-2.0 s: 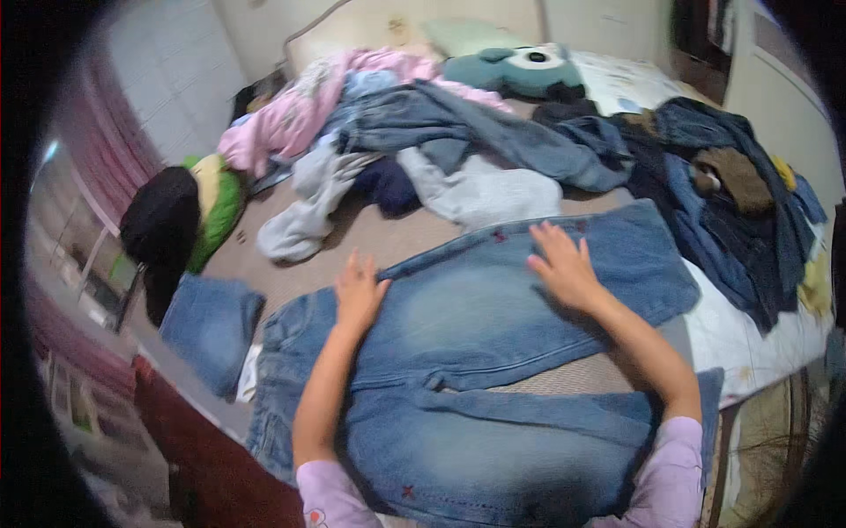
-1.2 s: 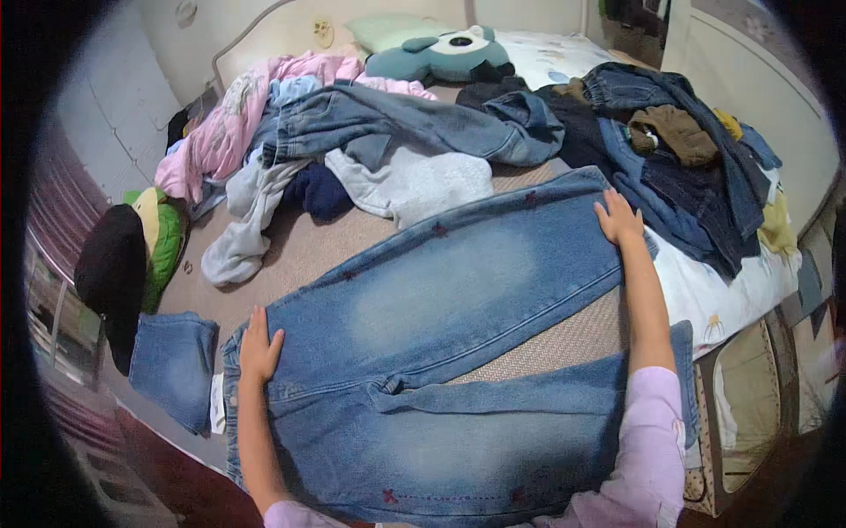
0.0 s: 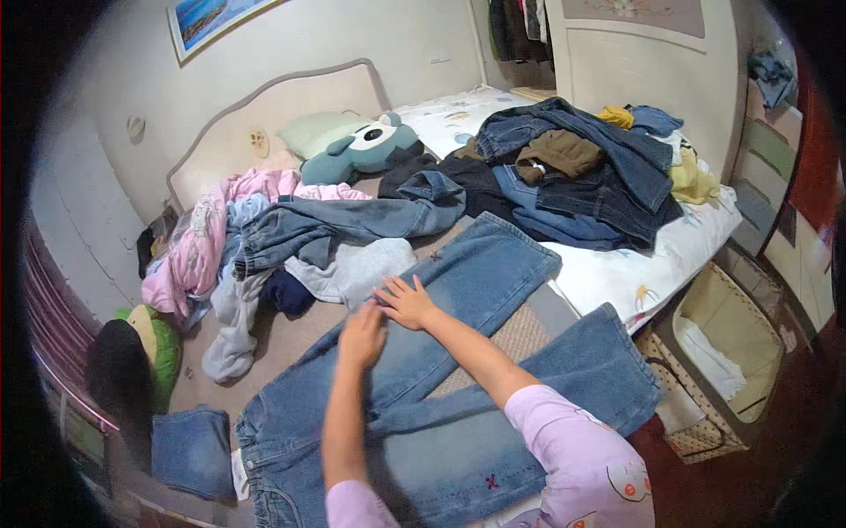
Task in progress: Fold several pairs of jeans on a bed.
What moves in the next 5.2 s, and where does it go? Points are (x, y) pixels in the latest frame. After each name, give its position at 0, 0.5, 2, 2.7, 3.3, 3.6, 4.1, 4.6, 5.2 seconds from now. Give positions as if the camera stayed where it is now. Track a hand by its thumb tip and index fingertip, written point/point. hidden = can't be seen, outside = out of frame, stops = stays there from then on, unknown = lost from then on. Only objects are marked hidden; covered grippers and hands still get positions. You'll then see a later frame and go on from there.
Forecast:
blue jeans with red bows: (403, 380) (396, 385) (405, 413) (406, 408) (412, 424) (421, 403) (405, 417) (398, 419) (442, 409)
left hand: (375, 334)/(366, 310) (299, 358)/(290, 355) (296, 431)/(291, 415) outside/(382, 512) outside (381, 516)/(373, 514) (403, 389)/(356, 372) (375, 376)/(345, 360) (437, 421)/(415, 412)
right hand: (384, 306)/(378, 283) (472, 245)/(478, 227) (508, 341)/(501, 311) (633, 382)/(645, 365) (677, 390)/(678, 379) (667, 375)/(681, 359) (478, 435)/(477, 417) (531, 391)/(530, 379) (598, 346)/(604, 338)

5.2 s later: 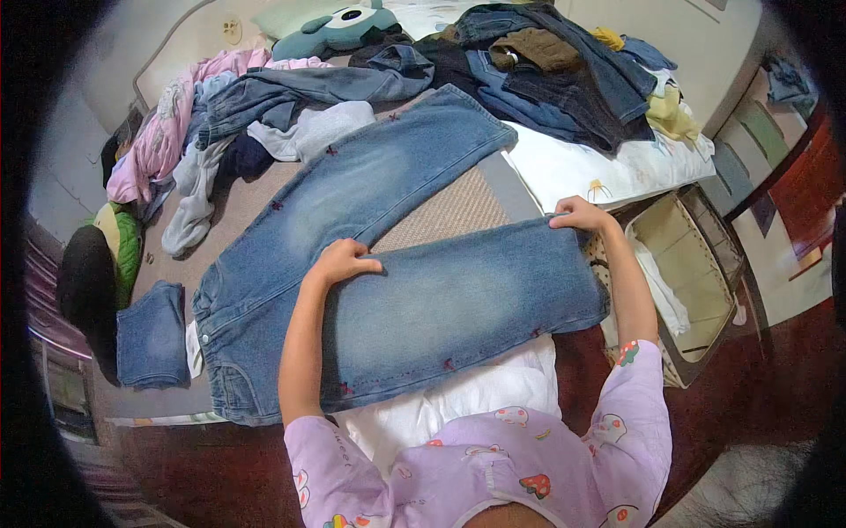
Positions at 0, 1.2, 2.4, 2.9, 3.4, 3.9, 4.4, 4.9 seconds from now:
blue jeans with red bows: (390, 264) (359, 272) (353, 286) (361, 290) (331, 267) (349, 250) (347, 250) (354, 269)
left hand: (382, 271)/(363, 262) (311, 309)/(287, 280) (335, 288)/(310, 264) (352, 278)/(323, 236) (387, 213)/(370, 192) (423, 203)/(403, 180) (419, 202)/(413, 192) (346, 212)/(331, 187)
right hand: (550, 226)/(558, 221) (458, 235)/(467, 207) (370, 233)/(380, 232) (400, 209)/(401, 186) (376, 204)/(369, 184) (441, 156)/(450, 137) (440, 156)/(437, 145) (470, 122)/(476, 108)

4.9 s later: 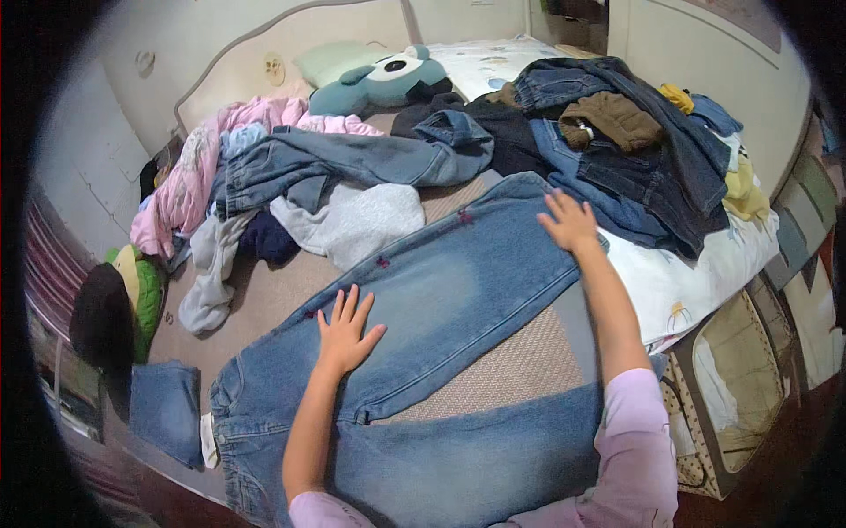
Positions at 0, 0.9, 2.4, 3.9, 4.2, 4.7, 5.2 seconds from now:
blue jeans with red bows: (390, 389) (385, 397) (410, 402) (384, 435) (387, 424) (391, 413) (397, 482)
left hand: (382, 332)/(365, 297) (323, 349)/(305, 322) (240, 502)/(245, 494) (237, 499)/(241, 490) (245, 494)/(249, 488) (246, 490)/(243, 478) (232, 508)/(219, 494)
right hand: (536, 220)/(542, 199) (524, 217)/(536, 196) (647, 427)/(629, 429) (731, 397)/(730, 383) (748, 349)/(750, 336) (759, 312)/(762, 301) (792, 366)/(798, 342)

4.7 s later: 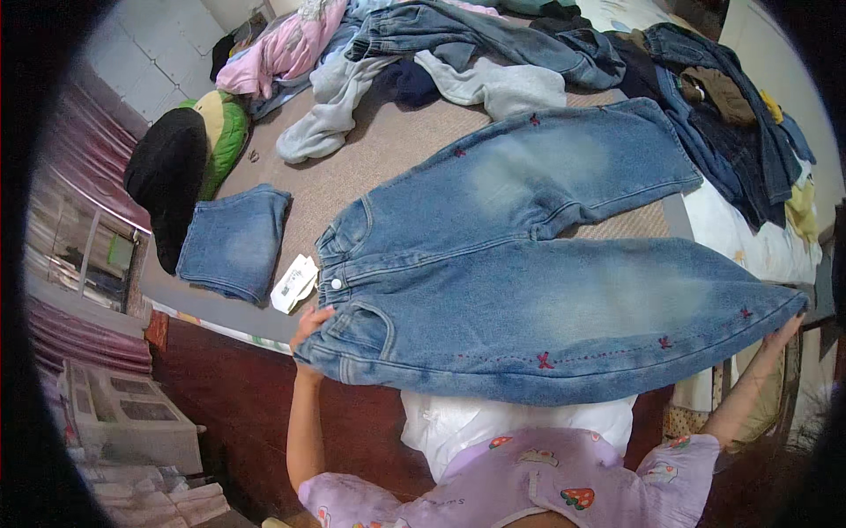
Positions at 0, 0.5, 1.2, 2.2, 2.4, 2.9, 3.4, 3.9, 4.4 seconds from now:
blue jeans with red bows: (529, 251) (538, 310) (601, 214) (536, 201) (514, 210) (535, 204) (545, 207) (530, 208) (509, 209)
left hand: (333, 325)/(333, 311) (301, 352)/(290, 334) (264, 287)/(258, 280) (256, 289)/(251, 285) (283, 285)/(286, 292) (292, 297)/(288, 286) (313, 294)/(308, 292) (549, 239)/(546, 228) (466, 322)/(470, 314)
right hand: (794, 301)/(797, 295) (807, 358)/(814, 344) (770, 123)/(772, 117) (677, 99)/(676, 108) (654, 126)/(659, 135) (678, 122)/(677, 122) (689, 117)/(693, 118) (671, 193)/(676, 193) (648, 182)/(670, 202)

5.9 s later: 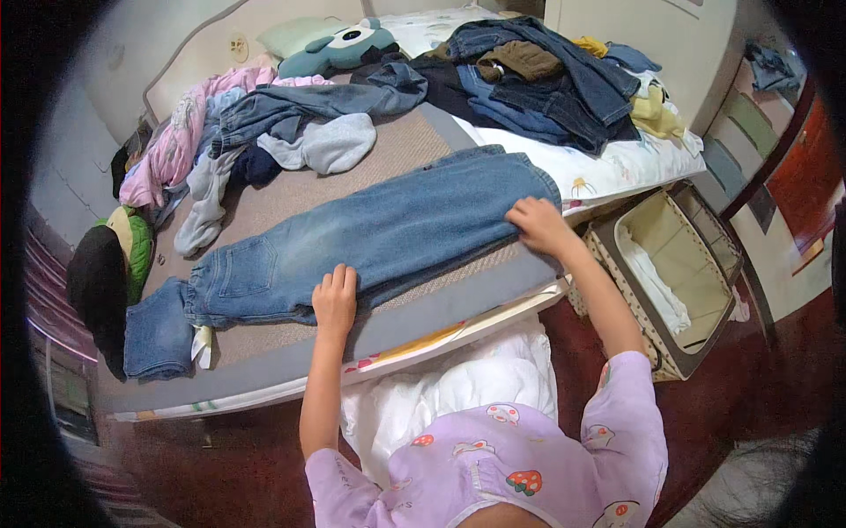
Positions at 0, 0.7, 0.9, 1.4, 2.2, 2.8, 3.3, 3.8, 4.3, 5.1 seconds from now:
blue jeans with red bows: (377, 238) (376, 240) (377, 236) (380, 231) (353, 250) (360, 243) (359, 250) (371, 232) (396, 244) (394, 245)
left hand: (348, 286)/(348, 272) (513, 222)/(515, 213) (507, 207)/(508, 196) (392, 268)/(395, 260) (308, 324)/(306, 319) (394, 301)/(384, 267) (321, 332)/(302, 297) (404, 283)/(397, 258) (416, 190)/(408, 185) (408, 180)/(401, 179)
right hand: (523, 232)/(513, 218) (543, 199)/(544, 190) (542, 188)/(542, 184) (544, 188)/(544, 181) (546, 198)/(549, 197) (385, 296)/(376, 265) (526, 240)/(518, 210) (547, 235)/(531, 207) (504, 158)/(515, 155) (495, 155)/(513, 148)

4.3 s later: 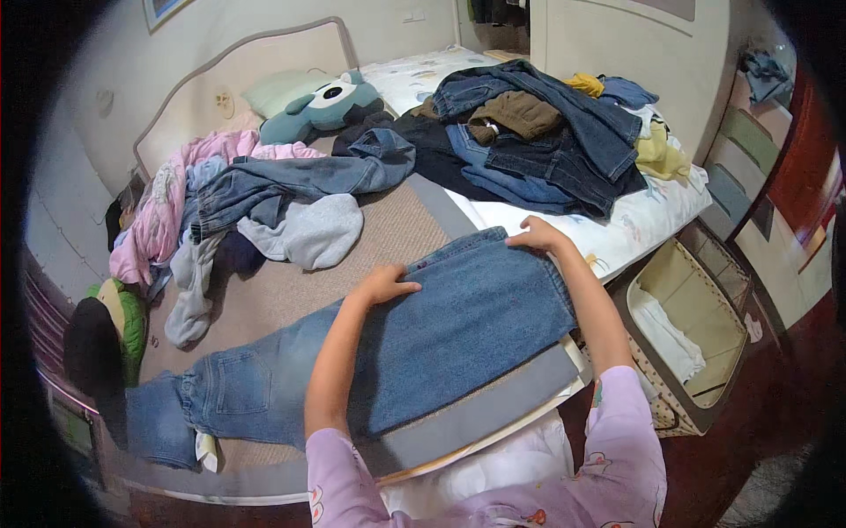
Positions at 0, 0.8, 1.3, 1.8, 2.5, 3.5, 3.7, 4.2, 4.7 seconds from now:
blue jeans with red bows: (397, 346) (394, 346) (383, 336) (374, 354) (368, 351) (358, 360) (357, 361) (358, 365) (361, 353)
left hand: (413, 285)/(403, 278) (403, 274)/(395, 272) (412, 408)/(398, 364) (347, 418)/(340, 389) (372, 404)/(370, 383) (346, 326)/(339, 304) (346, 325)/(337, 306) (346, 313)/(343, 307) (322, 325)/(322, 318)
right hand: (508, 240)/(519, 231) (498, 234)/(516, 222) (439, 371)/(429, 345) (559, 312)/(561, 286) (518, 339)/(508, 328) (409, 291)/(395, 267) (388, 303)/(383, 281) (370, 310)/(365, 296) (391, 297)/(391, 295)

